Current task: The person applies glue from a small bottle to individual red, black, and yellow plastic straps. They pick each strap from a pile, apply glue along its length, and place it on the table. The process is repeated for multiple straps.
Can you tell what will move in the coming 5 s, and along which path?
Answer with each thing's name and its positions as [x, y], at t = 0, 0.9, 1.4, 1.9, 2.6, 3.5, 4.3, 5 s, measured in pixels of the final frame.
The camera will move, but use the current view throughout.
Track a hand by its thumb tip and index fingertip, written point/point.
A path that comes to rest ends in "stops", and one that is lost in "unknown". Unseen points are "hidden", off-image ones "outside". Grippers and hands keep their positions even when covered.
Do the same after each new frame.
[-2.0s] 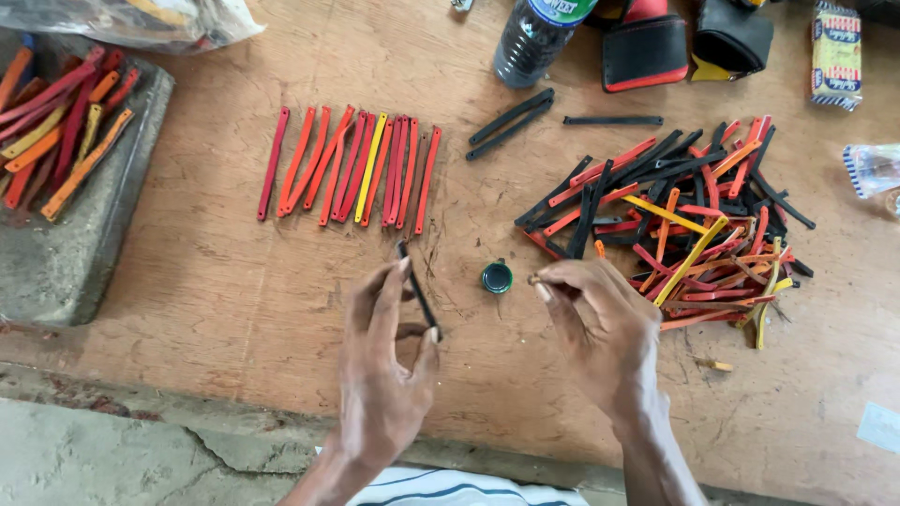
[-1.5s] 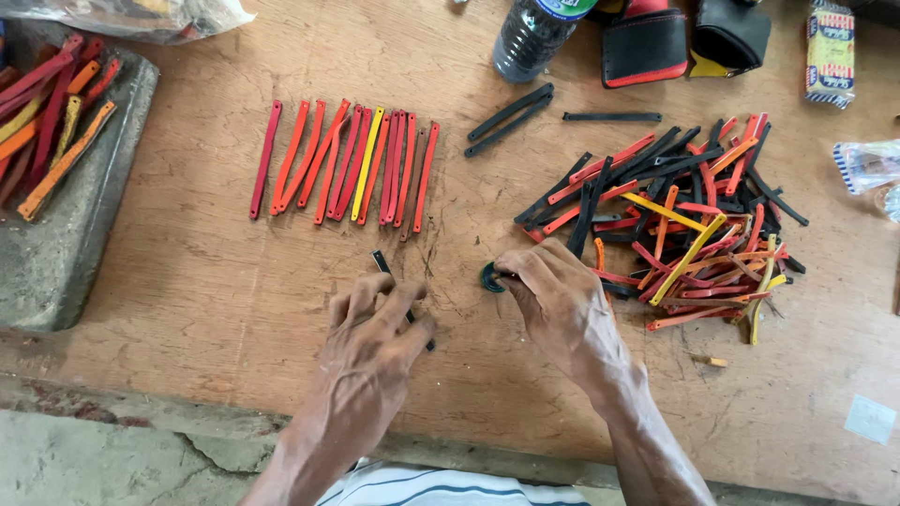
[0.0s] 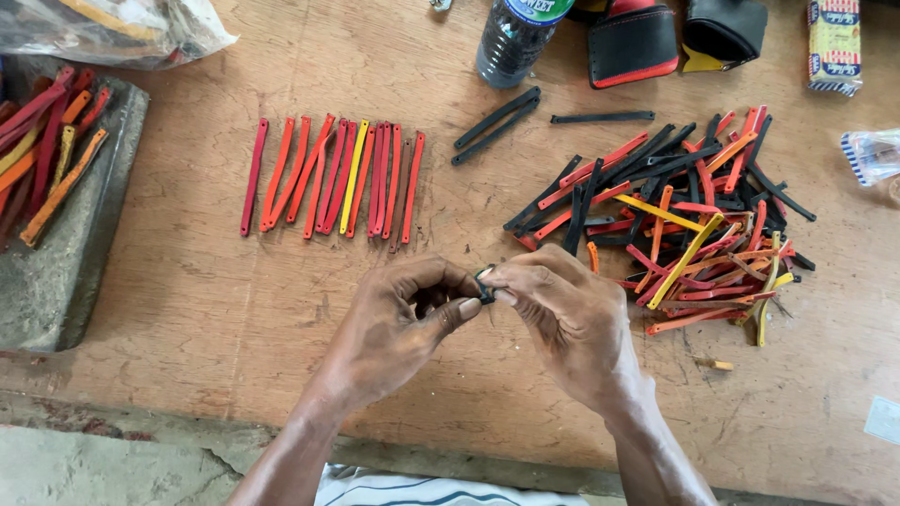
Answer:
black strap: [482, 292] [476, 293] [460, 352] [462, 352] [459, 347] [436, 325] [439, 331] [452, 323]
small glue applicator: [488, 273] [485, 278] [478, 278] [471, 275] [470, 280] [487, 285] [492, 278] [472, 264]
left hand: [479, 310]/[478, 301] [465, 315]/[468, 300] [452, 301]/[460, 286] [449, 295]/[459, 283] [450, 296]/[457, 284] [429, 287]/[417, 265] [429, 310]/[427, 270] [444, 308]/[444, 260]
right hand: [500, 295]/[491, 274] [496, 298]/[495, 279] [484, 292]/[493, 274] [475, 285]/[490, 269] [476, 294]/[491, 278] [497, 299]/[497, 274] [498, 287]/[504, 267] [479, 279]/[488, 258]

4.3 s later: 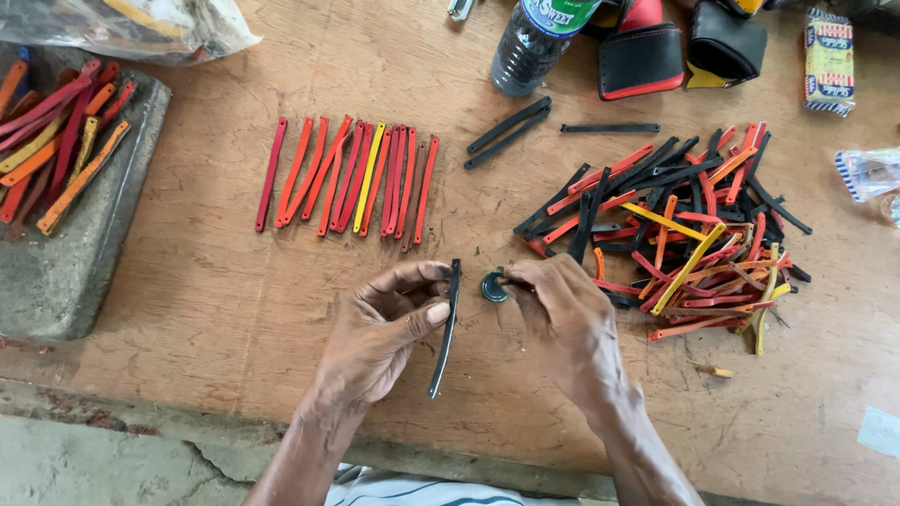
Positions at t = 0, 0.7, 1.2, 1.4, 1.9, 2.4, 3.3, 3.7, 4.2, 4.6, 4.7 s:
black strap: [449, 330] [461, 323] [455, 311] [456, 313] [460, 311] [463, 313] [458, 293] [458, 289] [456, 282] [454, 277] [453, 273]
small glue applicator: [502, 280] [484, 266] [468, 299] [479, 304] [485, 297] [479, 285] [477, 299] [476, 302] [476, 317] [479, 326] [470, 342]
left hand: [439, 309]/[438, 270] [454, 308]/[455, 261] [448, 304]/[441, 251] [449, 310]/[443, 251] [453, 319]/[449, 248] [453, 327]/[448, 246] [458, 329]/[443, 231] [457, 331]/[444, 226] [459, 330]/[439, 220] [457, 325]/[436, 217] [458, 321]/[434, 213]
right hand: [507, 289]/[514, 269] [490, 280]/[499, 260] [473, 311]/[477, 297] [483, 315]/[489, 304] [489, 312]/[497, 298] [488, 299]/[497, 280] [487, 312]/[498, 298] [487, 312]/[497, 301] [485, 325]/[496, 315] [483, 340]/[496, 329] [474, 351]/[486, 339]

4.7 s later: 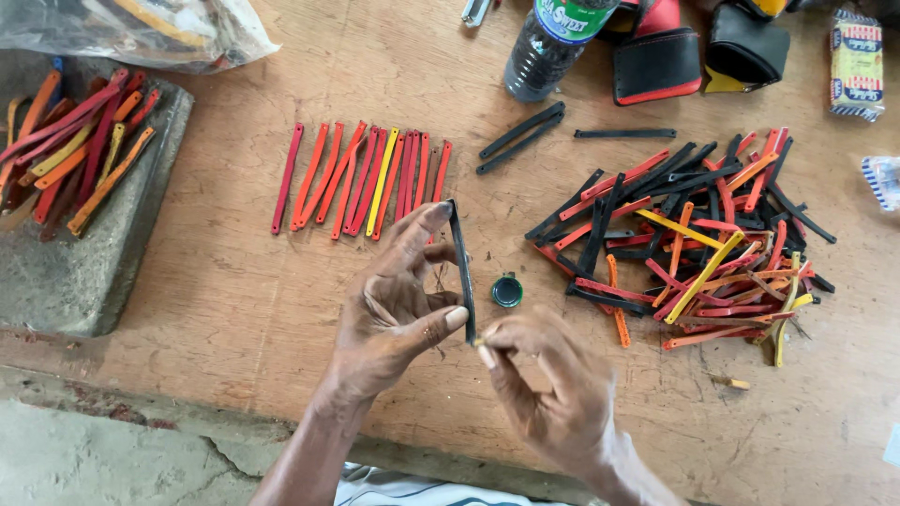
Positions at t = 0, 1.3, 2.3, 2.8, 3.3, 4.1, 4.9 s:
black strap: [463, 271] [482, 332] [482, 316] [474, 317] [473, 302] [457, 259] [439, 244]
small glue applicator: [480, 340] [509, 252] [499, 289] [512, 295] [481, 293] [522, 301] [532, 277]
left hand: [467, 319]/[446, 212] [468, 375]/[484, 262] [470, 363]/[476, 247] [461, 361]/[477, 248] [463, 350]/[470, 238] [468, 291]/[460, 240] [464, 259]/[461, 231]
right hand: [483, 349]/[495, 338] [520, 261]/[535, 244] [502, 305]/[518, 289] [514, 306]/[527, 294] [487, 304]/[500, 291] [527, 308]/[543, 296] [538, 286]/[557, 280]

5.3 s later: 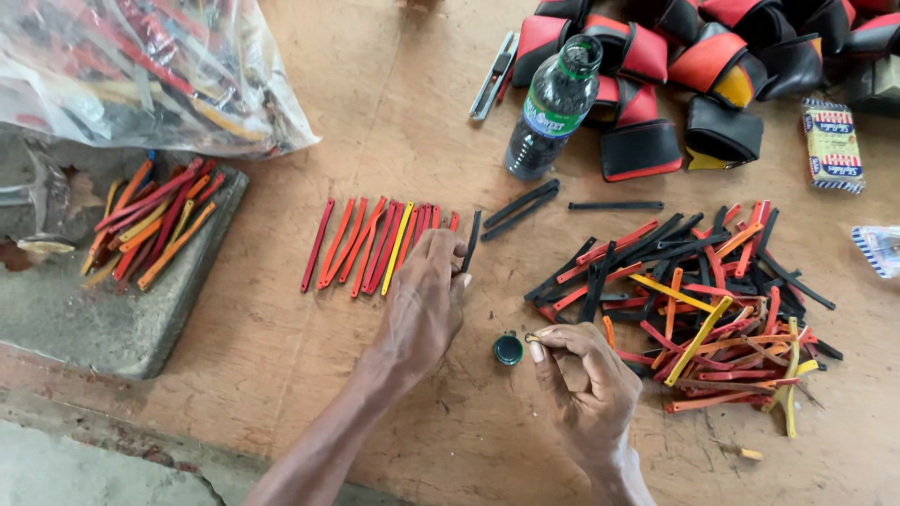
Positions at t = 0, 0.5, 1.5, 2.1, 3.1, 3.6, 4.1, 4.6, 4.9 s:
small glue applicator: [532, 337] [541, 331] [546, 328] [551, 330] [564, 332] [591, 349] [587, 347] [597, 356] [596, 358]
black strap: [616, 205] [616, 205] [616, 205] [618, 206] [558, 202] stops
black strap: [561, 270] [561, 270] [561, 270] [561, 270] [599, 249] [588, 237] [544, 258] [535, 215] [535, 215]
red strap: [617, 242] [617, 242] [617, 242] [617, 242] [617, 242] [617, 242] [617, 242] [617, 242] [630, 224]
left hand: [464, 275]/[460, 251] [475, 251]/[474, 244] [498, 237]/[524, 205] [578, 216]/[584, 199] [573, 287]/[573, 261] [565, 269]/[574, 243] [546, 262]/[544, 245] [579, 268]/[583, 270] [606, 243]/[605, 229]
right hand: [536, 347]/[549, 336] [544, 341]/[560, 331] [549, 337]/[565, 329] [552, 336]/[568, 330] [561, 338]/[579, 330] [594, 353]/[618, 349] [591, 355]/[615, 346] [603, 361]/[625, 356] [602, 362]/[625, 360]

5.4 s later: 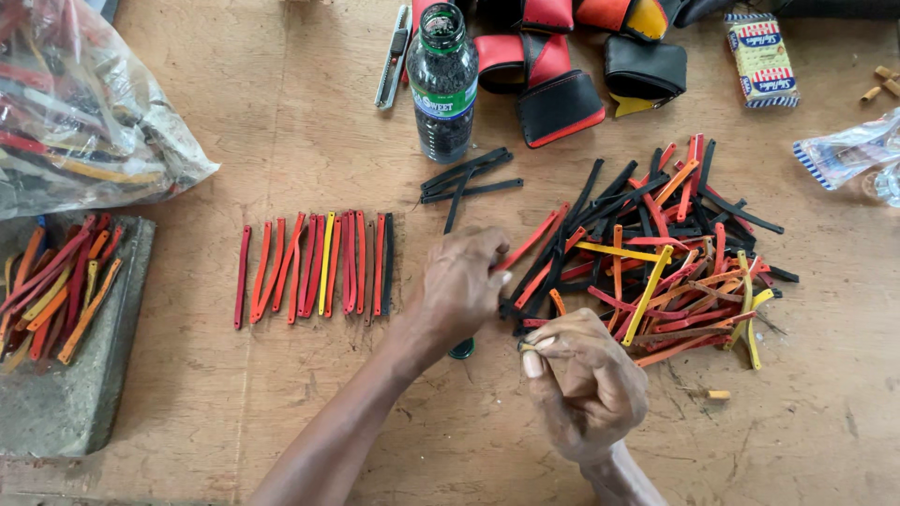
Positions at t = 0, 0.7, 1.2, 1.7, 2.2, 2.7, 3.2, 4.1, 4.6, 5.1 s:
small glue applicator: [527, 346] [563, 310] [540, 299] [506, 310] [466, 336] [454, 333] [453, 338] [453, 339] [448, 338] [434, 336]
red strap: [529, 243] [508, 266] [471, 273] [438, 305] [402, 353] [406, 341] [411, 359] [431, 358] [409, 403] [417, 401]
left hand: [506, 272]/[499, 256] [491, 281]/[481, 288] [471, 290]/[478, 273] [438, 310]/[446, 280] [425, 336]/[432, 325] [417, 353]/[420, 341] [426, 363]/[430, 359] [441, 363]/[447, 356] [434, 354]/[443, 349] [427, 349]/[434, 334]
right hand: [535, 348]/[551, 345] [571, 317]/[592, 311] [547, 313]/[564, 302] [513, 324]/[522, 307] [472, 344]/[468, 316] [464, 348]/[449, 317] [460, 354]/[458, 335] [458, 348]/[459, 322] [453, 350]/[457, 326] [438, 348]/[447, 331]

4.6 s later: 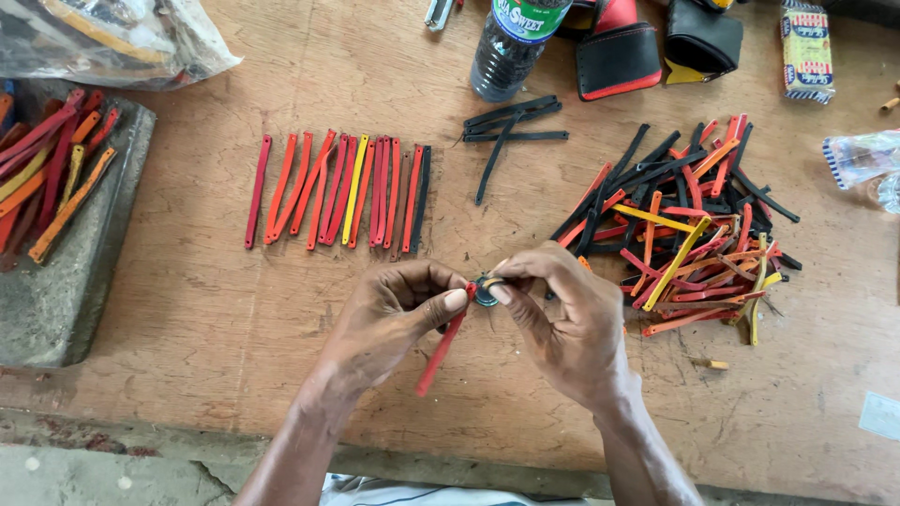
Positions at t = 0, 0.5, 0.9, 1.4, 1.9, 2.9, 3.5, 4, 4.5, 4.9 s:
small glue applicator: [491, 281] [483, 276] [490, 262] [478, 288] [491, 254] [484, 264] [489, 268] [496, 267] [474, 317] [487, 275]
red strap: [446, 342] [457, 341] [456, 339] [458, 333] [454, 318] [460, 322] [464, 320] [466, 320] [465, 313] [474, 312]
left hand: [463, 297]/[470, 293] [458, 290]/[462, 277] [457, 290]/[463, 277] [458, 283]/[463, 270] [452, 291]/[453, 270] [457, 296]/[458, 270] [460, 297]/[461, 272] [458, 297]/[463, 271] [456, 300]/[462, 265] [460, 306]/[466, 273]
right hand: [494, 294]/[503, 269] [485, 289]/[499, 273] [498, 276]/[510, 263] [481, 302]/[490, 285] [498, 269]/[510, 252] [491, 274]/[501, 261] [494, 278]/[504, 265] [505, 278]/[516, 261] [473, 325]/[485, 315] [493, 287]/[504, 269]

